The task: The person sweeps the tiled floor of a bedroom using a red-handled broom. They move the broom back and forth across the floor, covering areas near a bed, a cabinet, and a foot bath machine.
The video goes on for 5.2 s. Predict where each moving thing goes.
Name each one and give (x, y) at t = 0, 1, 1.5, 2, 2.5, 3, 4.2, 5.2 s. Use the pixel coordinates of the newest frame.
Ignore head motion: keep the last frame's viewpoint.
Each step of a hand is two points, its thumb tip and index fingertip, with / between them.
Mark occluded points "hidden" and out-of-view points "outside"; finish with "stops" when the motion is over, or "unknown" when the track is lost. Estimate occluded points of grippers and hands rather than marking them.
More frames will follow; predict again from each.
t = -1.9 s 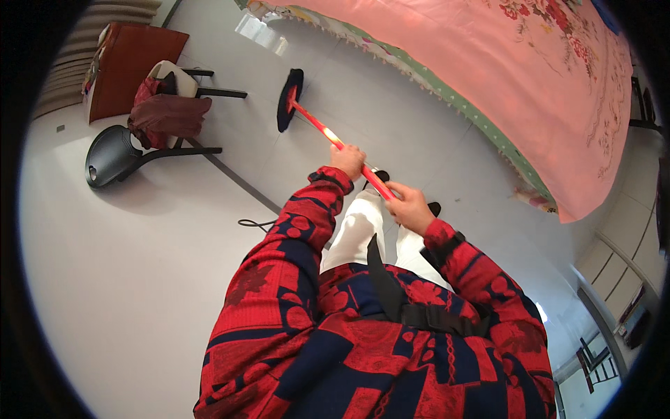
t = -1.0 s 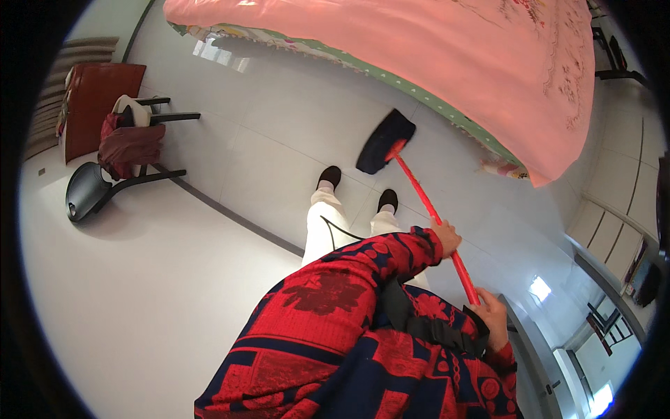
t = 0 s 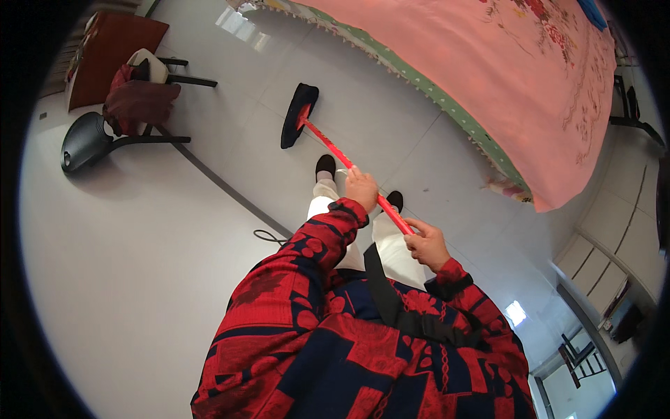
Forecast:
red-handled broom: (341, 156) (349, 142) (325, 94) (420, 166) (474, 238) (376, 157) (252, 131) (251, 139)
left hand: (373, 189)/(366, 182) (380, 176)/(374, 169) (368, 133)/(358, 121) (441, 207)/(430, 189) (475, 298)/(478, 284) (426, 213)/(423, 203) (296, 150)/(291, 145) (302, 154)/(303, 153)
right hand: (409, 239)/(404, 223) (408, 219)/(406, 208) (379, 149)/(377, 141) (461, 266)/(460, 255) (493, 347)/(493, 336) (470, 268)/(467, 249) (303, 169)/(303, 160) (324, 172)/(322, 161)

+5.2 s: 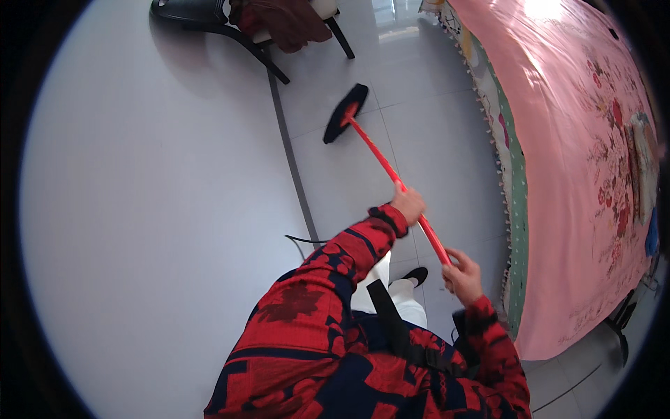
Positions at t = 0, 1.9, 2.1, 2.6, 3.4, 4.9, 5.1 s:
red-handled broom: (387, 168) (331, 142) (348, 188) (400, 275) (357, 219) (384, 324) (382, 294)
left hand: (412, 212)/(413, 211) (358, 179)/(359, 173) (380, 224)/(380, 221) (426, 311)/(426, 301) (395, 256)/(396, 256) (415, 354)/(415, 344) (414, 333)/(415, 324)
right hand: (446, 268)/(444, 252) (372, 202)/(372, 191) (401, 259)/(400, 247) (455, 346)/(455, 333) (421, 315)/(421, 298) (445, 380)/(446, 367) (440, 369)/(442, 356)

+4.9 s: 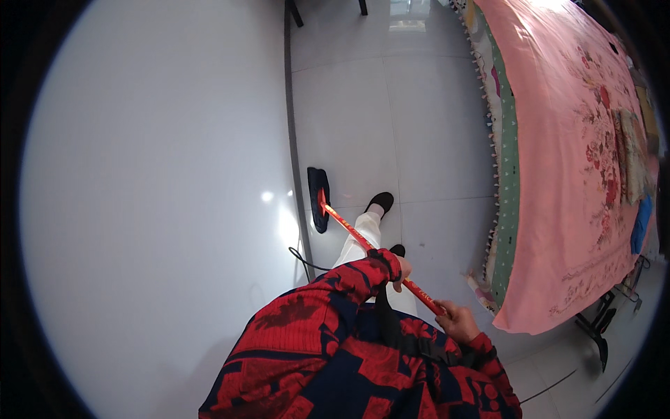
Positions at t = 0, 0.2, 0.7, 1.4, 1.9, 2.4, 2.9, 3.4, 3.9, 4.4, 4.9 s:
red-handled broom: (363, 242) (365, 203) (387, 79) (415, 211) (364, 98) (372, 84) (429, 182) (453, 288) (466, 259) (438, 96) (450, 140)
left hand: (396, 291)/(396, 280) (396, 262)/(397, 252) (409, 140)/(410, 135) (416, 268)/(420, 258) (384, 145)/(385, 138) (394, 132)/(393, 117) (437, 239)/(436, 231) (438, 338)/(444, 324) (452, 303)/(455, 299) (438, 146)/(441, 138) (439, 187)/(443, 176)
right hand: (437, 318)/(437, 301) (430, 302)/(432, 286) (413, 142)/(412, 133) (432, 320)/(439, 305) (406, 177)/(403, 171) (397, 136)/(395, 136) (442, 274)/(441, 266) (444, 382)/(444, 380) (465, 361)/(465, 352) (452, 167)/(448, 166) (447, 216)/(445, 213)

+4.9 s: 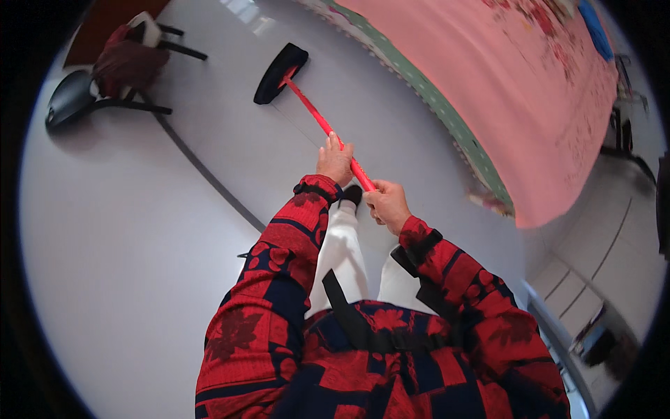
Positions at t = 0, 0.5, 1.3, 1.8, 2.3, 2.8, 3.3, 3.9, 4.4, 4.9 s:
red-handled broom: (321, 120) (444, 230) (432, 231) (279, 199) (304, 209) (407, 255) (432, 271) (329, 273) (380, 299) (441, 309)
left hand: (353, 165)/(349, 151) (452, 279)/(456, 258) (464, 264)/(462, 261) (340, 198)/(333, 194) (366, 223)/(357, 216) (449, 263)/(439, 256) (472, 277)/(467, 270) (384, 269)/(382, 266) (421, 290)/(417, 287) (477, 295)/(469, 290)
right hand: (368, 197)/(365, 193) (477, 319)/(474, 311) (503, 314)/(501, 298) (369, 227)/(361, 218) (386, 245)/(361, 230) (496, 294)/(480, 282) (520, 310)/(513, 292) (399, 283)/(382, 277) (464, 315)/(443, 308) (516, 303)/(500, 304)

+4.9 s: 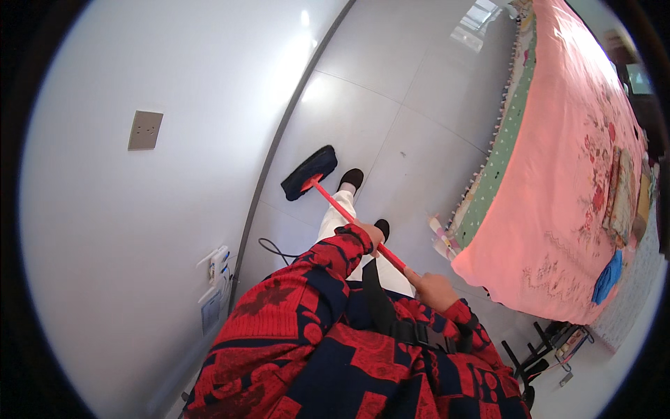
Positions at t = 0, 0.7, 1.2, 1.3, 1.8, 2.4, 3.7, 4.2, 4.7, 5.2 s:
red-handled broom: (347, 215) (414, 130) (390, 179) (384, 199) (409, 176) (426, 74) (399, 59) (377, 3) (372, 30) (351, 106)
left hand: (374, 258)/(372, 247) (429, 195)/(430, 192) (402, 241)/(406, 231) (392, 251)/(397, 241) (421, 227)/(419, 227) (431, 129)/(440, 123) (395, 135)/(395, 124) (287, 199)/(282, 200) (319, 175)/(317, 176) (370, 173)/(371, 145)
right hand: (418, 291)/(407, 269) (431, 217)/(434, 199) (418, 271)/(419, 249) (418, 293)/(418, 270) (428, 292)/(437, 269) (435, 133)/(434, 123) (433, 133)/(432, 116) (398, 30)/(396, 28) (399, 69)/(398, 64) (394, 184)/(390, 160)

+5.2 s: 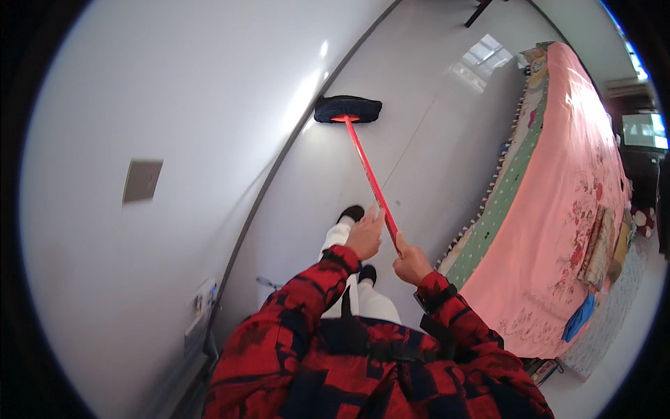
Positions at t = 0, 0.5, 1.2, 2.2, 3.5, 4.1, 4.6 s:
red-handled broom: (368, 172) (356, 278) (341, 222) (273, 308) (272, 300) (356, 260) (403, 296)
left hand: (377, 240)/(382, 213) (386, 307)/(384, 302) (375, 265)/(376, 261) (314, 326)/(313, 322) (311, 295)/(308, 290) (391, 282)/(391, 275) (421, 327)/(422, 322)
right hand: (402, 257)/(400, 233) (417, 346)/(411, 324) (378, 290)/(373, 273) (347, 356)/(328, 338) (334, 312)/(317, 305) (432, 317)/(419, 301) (460, 375)/(459, 357)

